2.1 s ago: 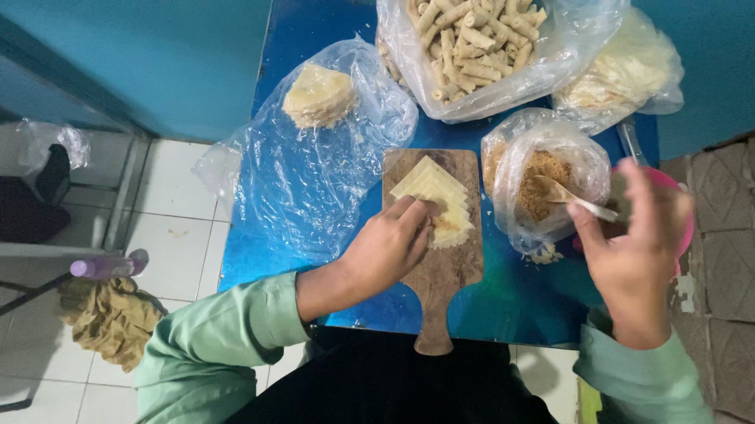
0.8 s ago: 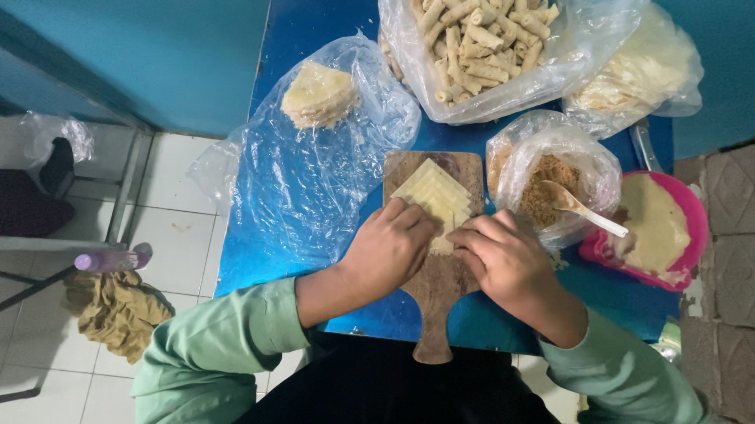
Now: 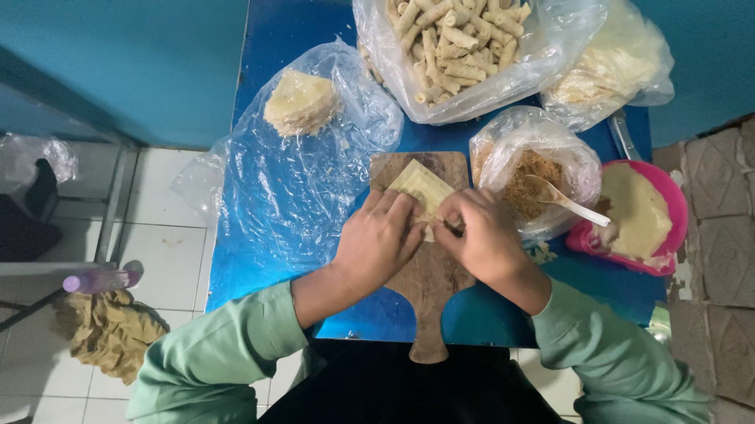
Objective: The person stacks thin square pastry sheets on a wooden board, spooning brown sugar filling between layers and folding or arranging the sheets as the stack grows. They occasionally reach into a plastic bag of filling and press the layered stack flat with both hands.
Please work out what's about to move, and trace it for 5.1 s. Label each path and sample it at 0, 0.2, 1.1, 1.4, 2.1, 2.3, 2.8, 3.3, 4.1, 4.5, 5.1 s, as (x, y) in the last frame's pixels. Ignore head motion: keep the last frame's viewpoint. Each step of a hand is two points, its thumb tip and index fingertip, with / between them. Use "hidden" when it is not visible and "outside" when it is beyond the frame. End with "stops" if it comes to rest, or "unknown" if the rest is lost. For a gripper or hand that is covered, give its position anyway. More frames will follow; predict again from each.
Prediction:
small plastic spoon: (564, 201) (564, 201) (564, 201) (564, 201) (564, 201) (564, 201) (567, 205) (570, 208) (586, 188) (469, 208) (461, 213)
thin pastry sheet: (428, 213) (426, 211) (424, 208) (424, 211) (422, 204) (417, 202) (446, 154) hidden hidden hidden hidden
left hand: (418, 229)/(407, 213) (416, 228)/(417, 220) (409, 233)/(410, 218) (414, 230)/(411, 219) (405, 230)/(410, 214) (410, 214)/(404, 203) (408, 221)/(394, 198) (407, 221)/(395, 207) (405, 220)/(390, 210) stops
right hand: (436, 224)/(445, 214) (444, 225)/(435, 216) (430, 222)/(431, 214) (433, 224)/(434, 221) (436, 223)/(425, 210) (434, 222)/(422, 204) (469, 159)/(463, 146) (573, 217)/(605, 184) (619, 185)/(611, 180) (497, 208)/(491, 200) (483, 223)/(479, 211)

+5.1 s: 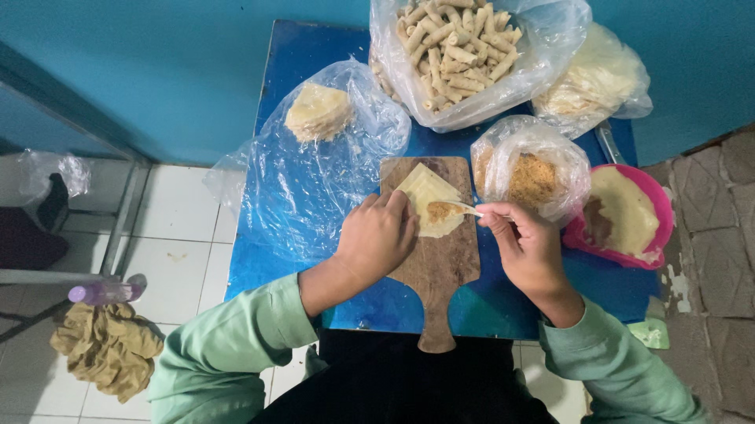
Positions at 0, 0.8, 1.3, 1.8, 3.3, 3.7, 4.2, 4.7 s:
small plastic spoon: (465, 210) (468, 210) (565, 197) (556, 202) stops
left hand: (415, 218)/(400, 211) (413, 219)/(411, 205) (420, 222)/(425, 207) (425, 219)/(436, 199) (418, 233)/(430, 218) (431, 224)/(431, 213) (417, 221)/(423, 200) (422, 227)/(421, 213)
right hand: (485, 217)/(481, 207) (494, 214)/(489, 207) (573, 198)/(589, 184) (458, 223)/(460, 216) (464, 231)/(443, 215) (451, 222)/(448, 211) (442, 210)/(446, 211) (446, 209)/(447, 206)

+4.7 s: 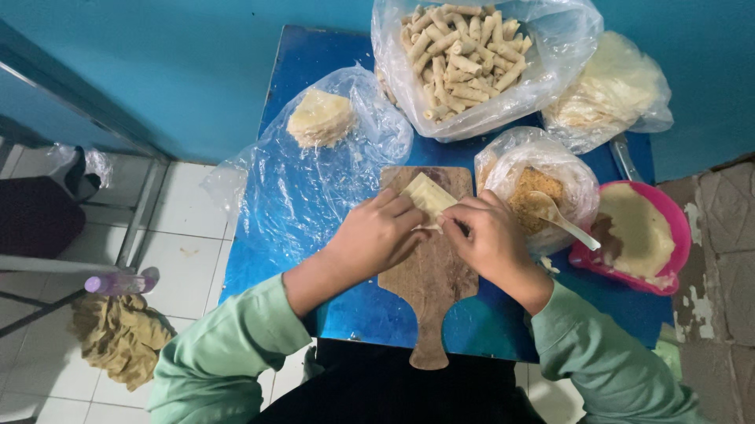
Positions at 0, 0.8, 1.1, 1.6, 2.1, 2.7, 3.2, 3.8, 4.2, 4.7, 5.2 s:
left hand: (418, 239)/(417, 224) (418, 249)/(415, 230) (421, 236)/(411, 222) (413, 219)/(402, 214) (430, 233)/(424, 219) (421, 227)/(416, 216) (419, 230)/(419, 226) (422, 234)/(419, 224) (422, 232)/(421, 221) (422, 226)/(417, 222) (419, 220)/(420, 218)
right hand: (445, 221)/(446, 218) (443, 222)/(445, 220) (442, 223)/(445, 220) (441, 224)/(444, 221) (437, 230)/(441, 226) (437, 227)/(447, 220) (433, 231)/(437, 220) (449, 231)/(435, 221) (441, 229)/(437, 221) (437, 233)/(437, 219) (430, 236)/(435, 219)

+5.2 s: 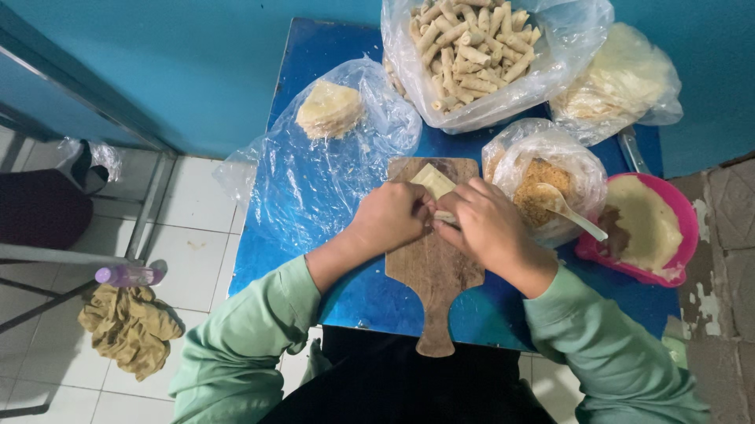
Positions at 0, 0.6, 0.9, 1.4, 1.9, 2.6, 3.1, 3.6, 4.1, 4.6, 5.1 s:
thin pastry sheet: (439, 208) (438, 203) (441, 202) (437, 200) (437, 201) (435, 197) (431, 188) (435, 176) (431, 182) (449, 165) hidden
left hand: (426, 211)/(428, 209) (426, 213)/(429, 206) (427, 218)/(425, 207) (420, 218)/(424, 205) (426, 213)/(424, 203) (425, 211)/(422, 198) (421, 209)/(416, 177) (420, 211)/(405, 179) (421, 212)/(404, 189) (420, 207)/(415, 203) (420, 204)/(400, 189)
right hand: (437, 227)/(443, 209) (444, 209)/(449, 201) (448, 223)/(446, 206) (447, 201)/(447, 197) (445, 211)/(443, 200) (442, 204)/(442, 195) (448, 204)/(435, 191) (453, 170)/(452, 154) (443, 190)/(450, 178) (450, 172)/(458, 161) (500, 128)/(520, 79)

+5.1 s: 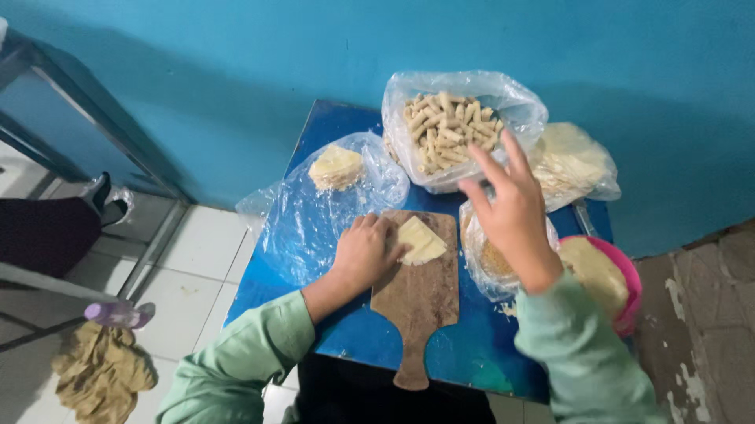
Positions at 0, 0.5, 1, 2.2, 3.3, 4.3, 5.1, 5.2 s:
small plastic spoon: (529, 263) (529, 263) (532, 263) (509, 266) (534, 253) stops
thin pastry sheet: (419, 244) (427, 243) (442, 267) (425, 269) stops
thin stack of pastry sheets: (419, 240) (428, 240) (442, 264) (421, 259) stops
left hand: (405, 248)/(389, 234) (416, 243)/(407, 230) (428, 264)/(428, 230) (403, 270)/(395, 267) (416, 259)/(414, 245) (414, 275)/(423, 254) (419, 293)/(415, 266) (420, 275)/(416, 264)
right hand: (464, 184)/(476, 150) (536, 284)/(552, 253) (531, 286)/(527, 257) (531, 268)/(520, 263) (525, 268)/(528, 247) (435, 281)/(443, 266) (432, 278)/(432, 273) (434, 277)/(434, 272)

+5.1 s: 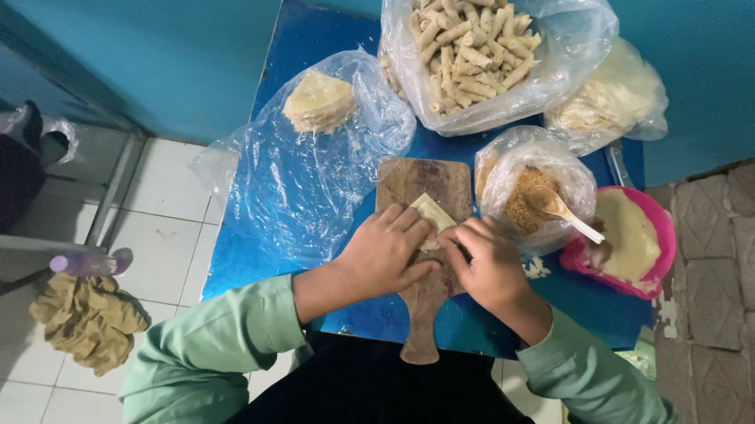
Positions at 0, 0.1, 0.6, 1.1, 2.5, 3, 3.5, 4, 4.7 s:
thin pastry sheet: (432, 232) (435, 230) (432, 225) (430, 227) (428, 226) (421, 213) hidden hidden hidden
left hand: (430, 266)/(425, 232) (431, 243)/(425, 229) (429, 238)/(425, 219) (425, 237)/(425, 228) (422, 236)/(414, 227) (407, 224)/(401, 207) (411, 231)/(401, 216) (415, 231)/(410, 220) (415, 232)/(413, 213)
right hand: (444, 244)/(444, 238) (446, 243)/(446, 237) (440, 239)/(449, 231) (442, 239)/(440, 234) (439, 233)/(438, 225) (440, 227)/(426, 210) (555, 117)/(575, 69) (560, 236)/(580, 205) (593, 198)/(584, 194)

